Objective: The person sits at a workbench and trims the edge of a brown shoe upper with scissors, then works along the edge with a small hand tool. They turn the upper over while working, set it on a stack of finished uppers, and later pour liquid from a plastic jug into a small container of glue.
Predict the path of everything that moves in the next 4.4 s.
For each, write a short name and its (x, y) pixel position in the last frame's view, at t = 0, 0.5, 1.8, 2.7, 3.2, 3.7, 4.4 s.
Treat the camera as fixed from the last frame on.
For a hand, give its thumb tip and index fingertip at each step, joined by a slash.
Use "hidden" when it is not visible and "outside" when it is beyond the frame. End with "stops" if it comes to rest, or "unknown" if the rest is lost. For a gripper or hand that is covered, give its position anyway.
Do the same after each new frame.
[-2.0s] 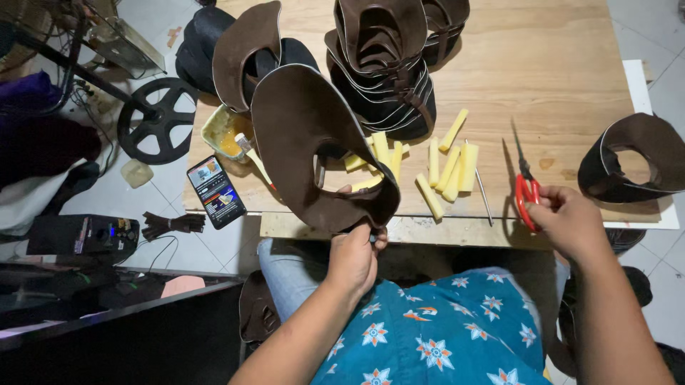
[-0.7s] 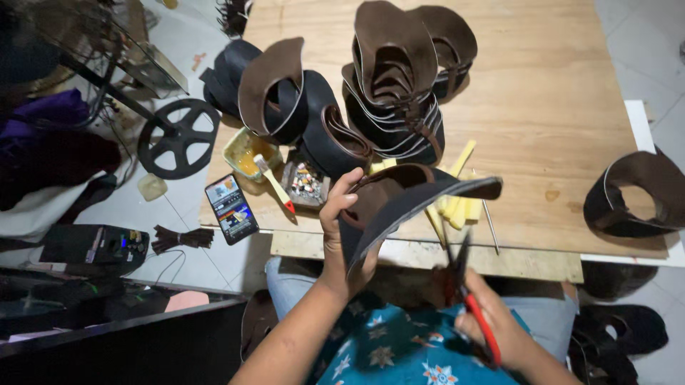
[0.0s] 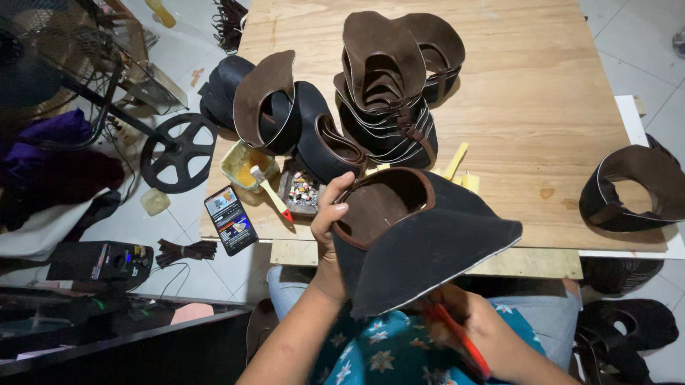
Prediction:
brown and black shoe upper: (415, 240) (415, 242) (343, 194) (354, 236) (415, 253) (363, 284) (377, 253)
red-handled scissors: (447, 324) (443, 321) (537, 214) stops
left hand: (405, 246)/(346, 206) (405, 244)/(342, 210) (373, 258)/(345, 235) (386, 272)/(383, 247) (422, 266)/(382, 240) (403, 294)/(401, 272) (388, 257)/(387, 226)
right hand: (427, 334)/(417, 311) (430, 334)/(417, 312) (456, 260)/(456, 247) (417, 261)/(417, 251) (413, 285)/(410, 260) (410, 299)/(393, 264) (395, 251)/(387, 246)

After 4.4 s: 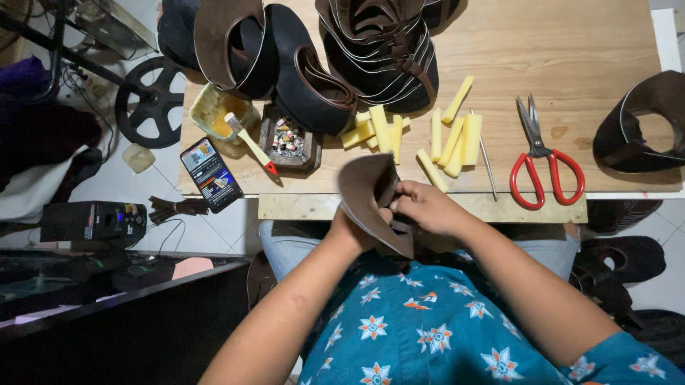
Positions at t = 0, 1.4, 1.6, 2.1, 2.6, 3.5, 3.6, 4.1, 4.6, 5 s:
brown and black shoe upper: (375, 203) (402, 200) (409, 205) (373, 218) (379, 199) (397, 216) (408, 212) (358, 211) (399, 213) (390, 208)
left hand: (386, 207)/(384, 176) (389, 204)/(381, 190) (392, 209)/(385, 202) (369, 206)/(365, 203) (360, 200)/(361, 187) (373, 198)/(378, 197) (374, 199)/(382, 199) (361, 194)/(363, 184) (372, 191)/(384, 191) (378, 202)/(385, 199)
right hand: (392, 200)/(385, 196) (378, 199)/(380, 177) (386, 195)/(381, 178) (379, 203)/(377, 185) (376, 193)/(373, 189) (381, 199)/(381, 189) (378, 202)/(377, 186) (382, 217)/(389, 206) (381, 205)/(389, 187) (389, 203)/(384, 203)

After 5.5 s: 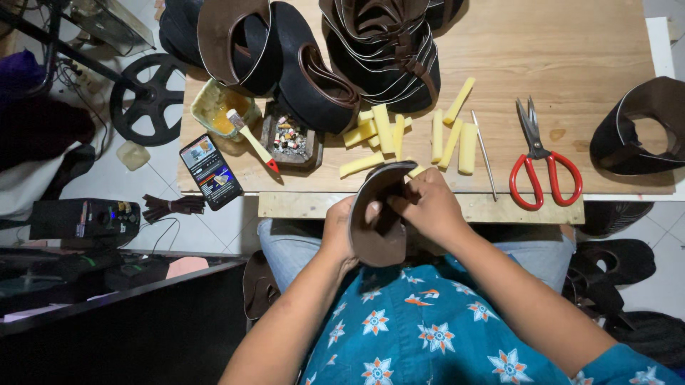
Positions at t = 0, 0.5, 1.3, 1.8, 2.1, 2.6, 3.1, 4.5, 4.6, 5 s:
brown and black shoe upper: (381, 214) (310, 194) (304, 215) (311, 218) (307, 218) (304, 211) (307, 218) (308, 225) (310, 228) (311, 206)
thin metal rod tool: (484, 155) (484, 155) (471, 153) (477, 127) (482, 136) (473, 141) (503, 176) (433, 230) (429, 230) (441, 202)
left hand: (378, 205)/(383, 202) (373, 207)/(384, 205) (371, 218)/(380, 203) (379, 217)/(386, 197) (376, 220)/(383, 211) (371, 217)/(380, 208) (372, 226)/(384, 214) (374, 236)/(382, 225) (376, 239)/(384, 228) (379, 220)/(386, 210)
right hand: (393, 202)/(408, 200) (460, 148)/(477, 129) (475, 176)/(492, 154) (480, 155)/(487, 135) (486, 162)/(504, 133) (477, 159)/(490, 145) (464, 196)/(470, 182) (417, 237)/(413, 222) (411, 241)/(405, 223) (444, 196)/(435, 186)

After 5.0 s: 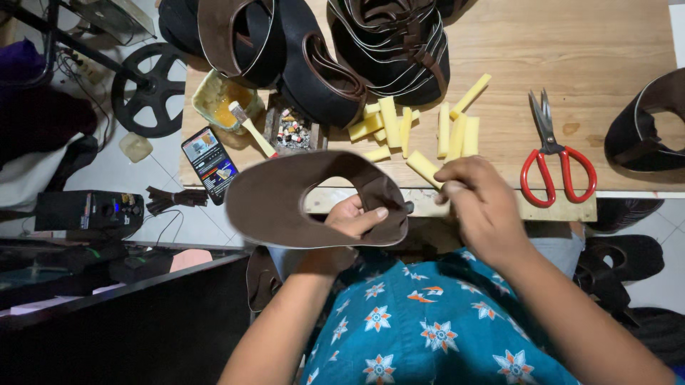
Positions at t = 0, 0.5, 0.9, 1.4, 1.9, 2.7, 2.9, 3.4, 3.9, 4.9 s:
brown and black shoe upper: (316, 199) (350, 199) (361, 191) (352, 199) (361, 199) (305, 231) (300, 233) (300, 238) (300, 239) (292, 235)
thin metal rod tool: (449, 196) (427, 181) (437, 178) (433, 176) (431, 178) (441, 217) (444, 221) (426, 244) (425, 256) (426, 252)
left hand: (385, 213)/(391, 203) (395, 209)/(403, 195) (400, 208)/(407, 199) (400, 216)/(409, 205) (405, 220)/(409, 204) (372, 195)/(376, 191) (365, 200)/(370, 189) (369, 206)/(370, 195) (368, 205)/(368, 196) (360, 200)/(368, 196)
right hand: (451, 189)/(442, 180) (401, 199)/(418, 199) (405, 200)/(417, 191) (402, 199)/(413, 179) (404, 195)/(407, 188) (423, 220)/(417, 217) (430, 224)/(422, 221) (402, 249)/(404, 243) (400, 259)/(404, 250) (404, 254)/(406, 250)

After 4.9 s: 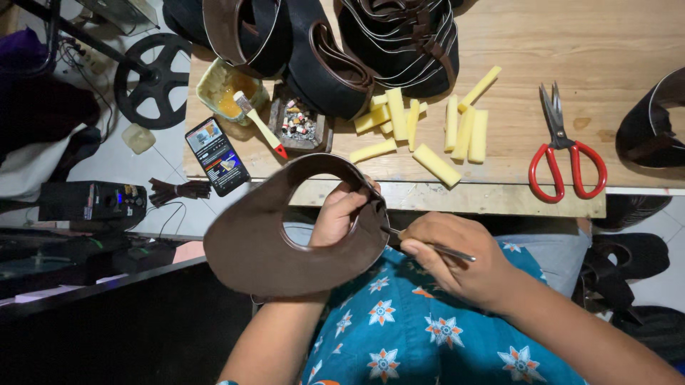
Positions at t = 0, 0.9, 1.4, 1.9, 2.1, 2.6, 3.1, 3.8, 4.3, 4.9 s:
brown and black shoe upper: (295, 228) (384, 258) (405, 235) (387, 244) (391, 261) (411, 246) (400, 226) (369, 241) (371, 233) (439, 119)
thin metal rod tool: (430, 245) (419, 185) (422, 179) (438, 186) (430, 186) (429, 202) (436, 186) (430, 183) (427, 183) hidden
left hand: (364, 194)/(372, 190) (387, 192)/(386, 185) (395, 199)/(397, 193) (387, 198)/(387, 183) (390, 202)/(391, 189) (400, 205)/(398, 196) (404, 210)/(405, 201) (396, 227)/(395, 190) (389, 198)/(395, 170) (405, 166)/(401, 144)
right hand: (408, 247)/(410, 243) (405, 211)/(406, 214) (406, 206)/(406, 201) (412, 210)/(427, 197) (408, 214)/(419, 196) (413, 211)/(417, 201) (414, 199)/(415, 198) (409, 209)/(413, 194) (411, 192)/(416, 196) (421, 147)/(430, 132)

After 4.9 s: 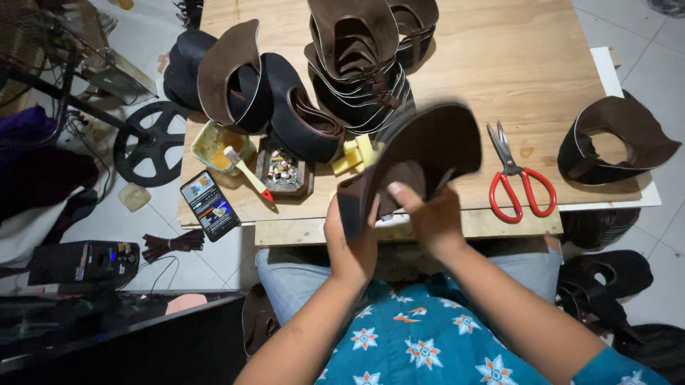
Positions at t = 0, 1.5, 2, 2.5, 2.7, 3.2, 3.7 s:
brown and black shoe upper: (407, 163) (391, 191) (361, 265) (388, 297) (386, 292) (394, 316) (398, 311)
thin metal rod tool: hidden hidden (416, 211) (406, 223) (407, 216) (411, 236) (407, 232)
left hand: (381, 205)/(376, 187) (388, 222)/(387, 205) (377, 232)/(377, 218) (381, 236)/(379, 231) (378, 236)/(372, 229) (381, 237)/(377, 238) (381, 235)/(377, 223)
right hand: (395, 187)/(401, 174) (401, 192)/(403, 185) (401, 232)/(396, 229) (394, 231)/(401, 228) (395, 227)/(399, 220) (397, 256)/(397, 252) (407, 245)/(409, 231)

